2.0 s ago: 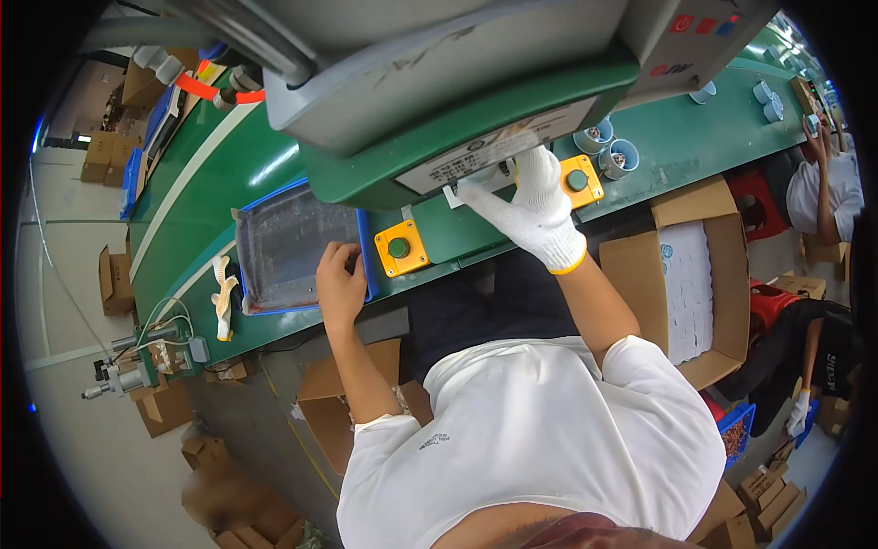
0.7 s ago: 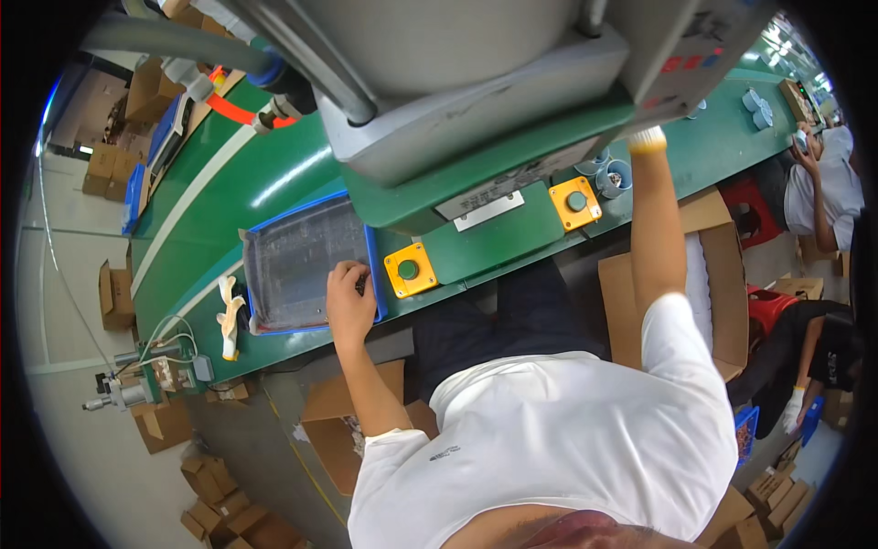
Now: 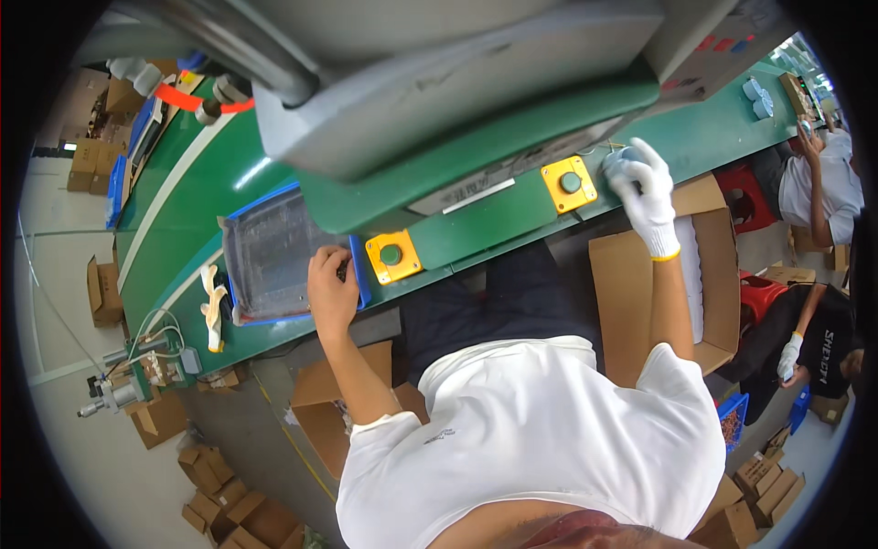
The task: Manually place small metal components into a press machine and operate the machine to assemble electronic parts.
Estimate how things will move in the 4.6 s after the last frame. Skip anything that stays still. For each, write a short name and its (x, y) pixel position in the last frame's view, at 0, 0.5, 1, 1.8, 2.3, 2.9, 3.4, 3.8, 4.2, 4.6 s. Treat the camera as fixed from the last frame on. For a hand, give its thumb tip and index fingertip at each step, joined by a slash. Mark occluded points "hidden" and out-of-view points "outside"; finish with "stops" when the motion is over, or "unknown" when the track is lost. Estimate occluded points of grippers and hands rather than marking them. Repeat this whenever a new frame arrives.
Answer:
light blue plastic cup housing: (621, 167) (587, 176) (541, 188) (481, 184) (450, 183) hidden hidden hidden hidden hidden
left hand: (349, 263)/(347, 257) (349, 262)/(348, 255) (342, 283)/(337, 276) (329, 272)/(339, 274) (380, 275)/(380, 272) (386, 227)/(388, 219) (399, 227)/(399, 228) (400, 202)/(391, 187) (448, 161)/(452, 117) (455, 154)/(457, 124)
right hand: (614, 182)/(622, 163) (595, 176)/(603, 156) (520, 204)/(562, 142) (537, 199)/(549, 167) (558, 199)/(568, 185) (570, 194)/(574, 170) (572, 188)/(574, 169) (567, 188)/(565, 174) stops

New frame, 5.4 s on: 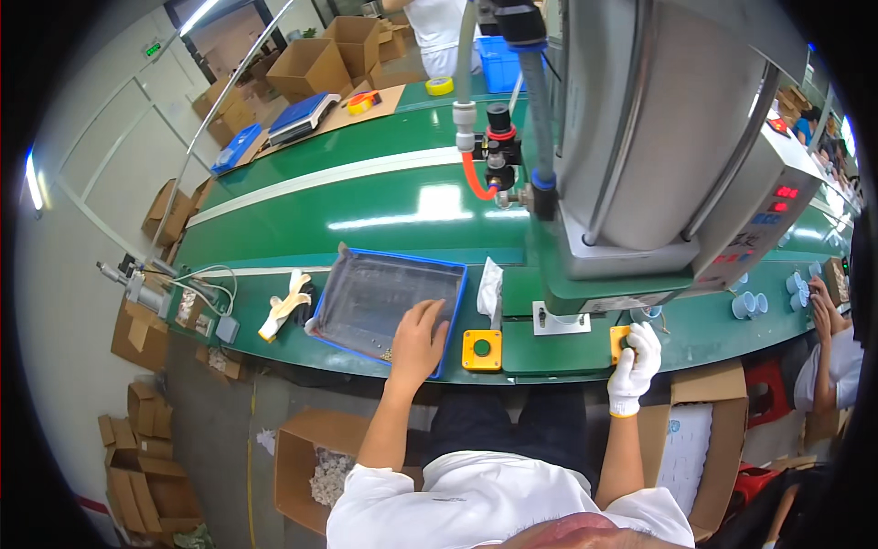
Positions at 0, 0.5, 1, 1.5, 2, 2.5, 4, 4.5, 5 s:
light blue plastic cup housing: (667, 288) (667, 288) (667, 288) (667, 288) (667, 288) (664, 294) (572, 315) stops
left hand: (450, 328)/(447, 314) (442, 341)/(443, 332) (437, 351)/(437, 345) (424, 345)/(425, 339) (427, 342)/(428, 337) (429, 347)/(430, 339) (470, 357)/(470, 353) (470, 341)/(469, 338) (487, 337)/(487, 333)
right hand: (627, 347)/(631, 336) (628, 346)/(629, 336) (635, 350)/(643, 335) (576, 302)/(601, 285) (644, 228)/(649, 221) (664, 302)/(666, 290) (553, 315)/(570, 296) (630, 342)/(634, 326) (626, 342)/(627, 326)

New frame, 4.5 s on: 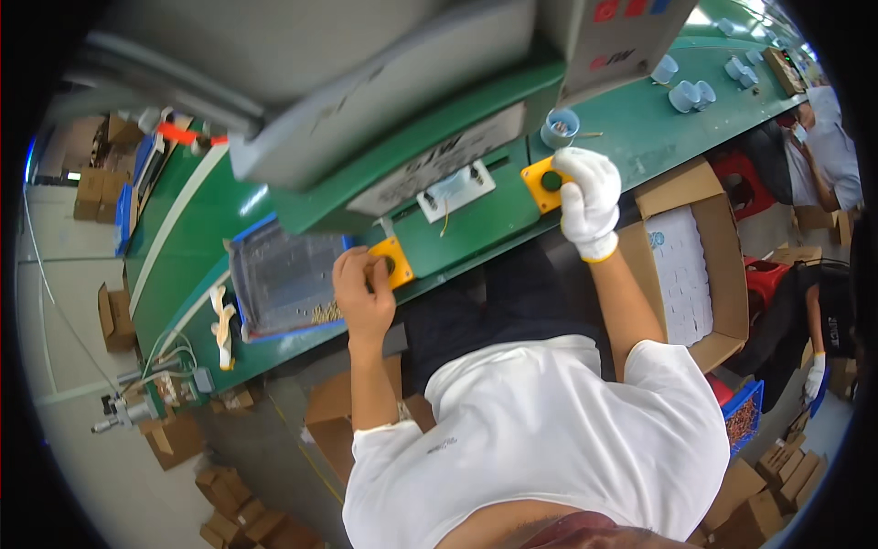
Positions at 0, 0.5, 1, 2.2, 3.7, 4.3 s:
left hand: (376, 260)/(373, 257) (391, 246)/(388, 242) (388, 222)/(382, 227) (374, 267)/(365, 272) (344, 283)/(337, 284) (345, 282)/(339, 273)
right hand: (558, 182)/(554, 160) (554, 182)/(547, 162) (557, 180)/(549, 161) (535, 186)/(544, 183) (425, 196)/(432, 137) (532, 15)/(526, 6)

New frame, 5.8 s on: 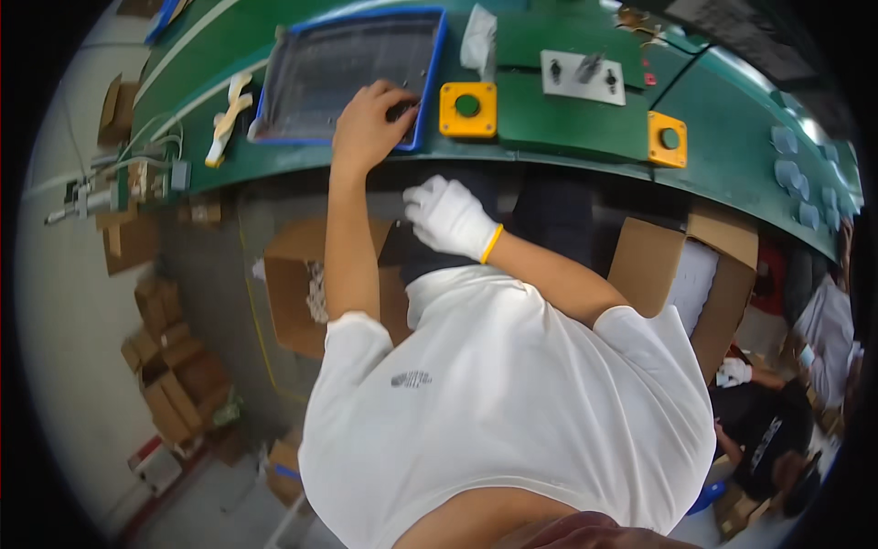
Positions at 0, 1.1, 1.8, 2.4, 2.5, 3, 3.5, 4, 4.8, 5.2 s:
light blue plastic cup housing: hidden (562, 189) (574, 71) hidden hidden hidden (564, 56) stops
left hand: (403, 115)/(398, 107) (380, 117)/(378, 112) (373, 116)/(374, 106) (434, 130)/(436, 125) (434, 125)/(436, 121) (438, 96)/(437, 102) (462, 79)/(457, 72) (510, 36)/(504, 24) (448, 132)/(439, 122) (359, 110)/(354, 102)
right hand: (416, 235)/(416, 224) (532, 230)/(549, 156) (535, 71)/(576, 45) (645, 130)/(645, 122) (647, 131)/(650, 120) (655, 127)/(659, 111) (652, 125)/(657, 110) (651, 125)/(657, 110) (647, 126)/(644, 122) (661, 117)/(655, 97)

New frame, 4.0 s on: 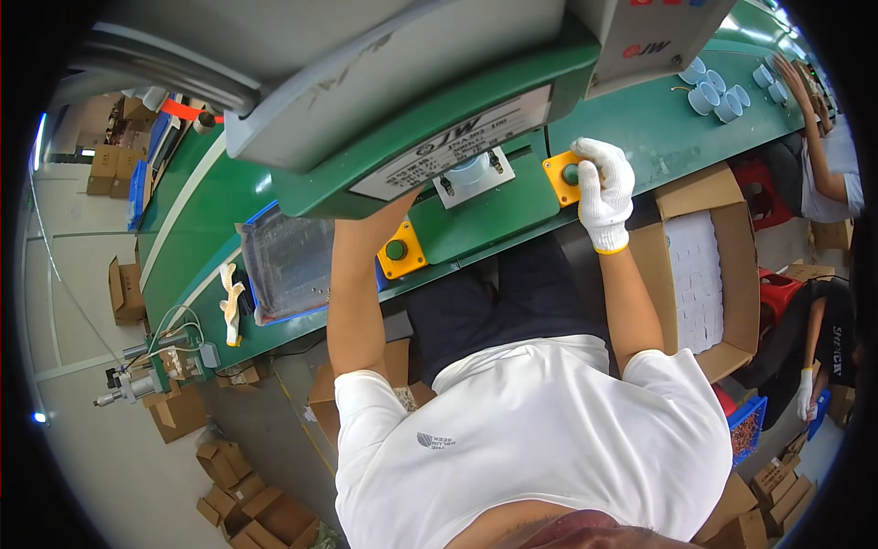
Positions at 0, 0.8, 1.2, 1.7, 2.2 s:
left hand: (421, 155)/(412, 145) (412, 255)/(402, 250) (337, 258)/(331, 251) (331, 282)/(331, 275) (313, 280)/(309, 269)
right hand: (584, 162)/(581, 145) (578, 167)/(574, 164) (590, 148)/(578, 130) (611, 150)/(598, 133) (635, 152)/(629, 143)

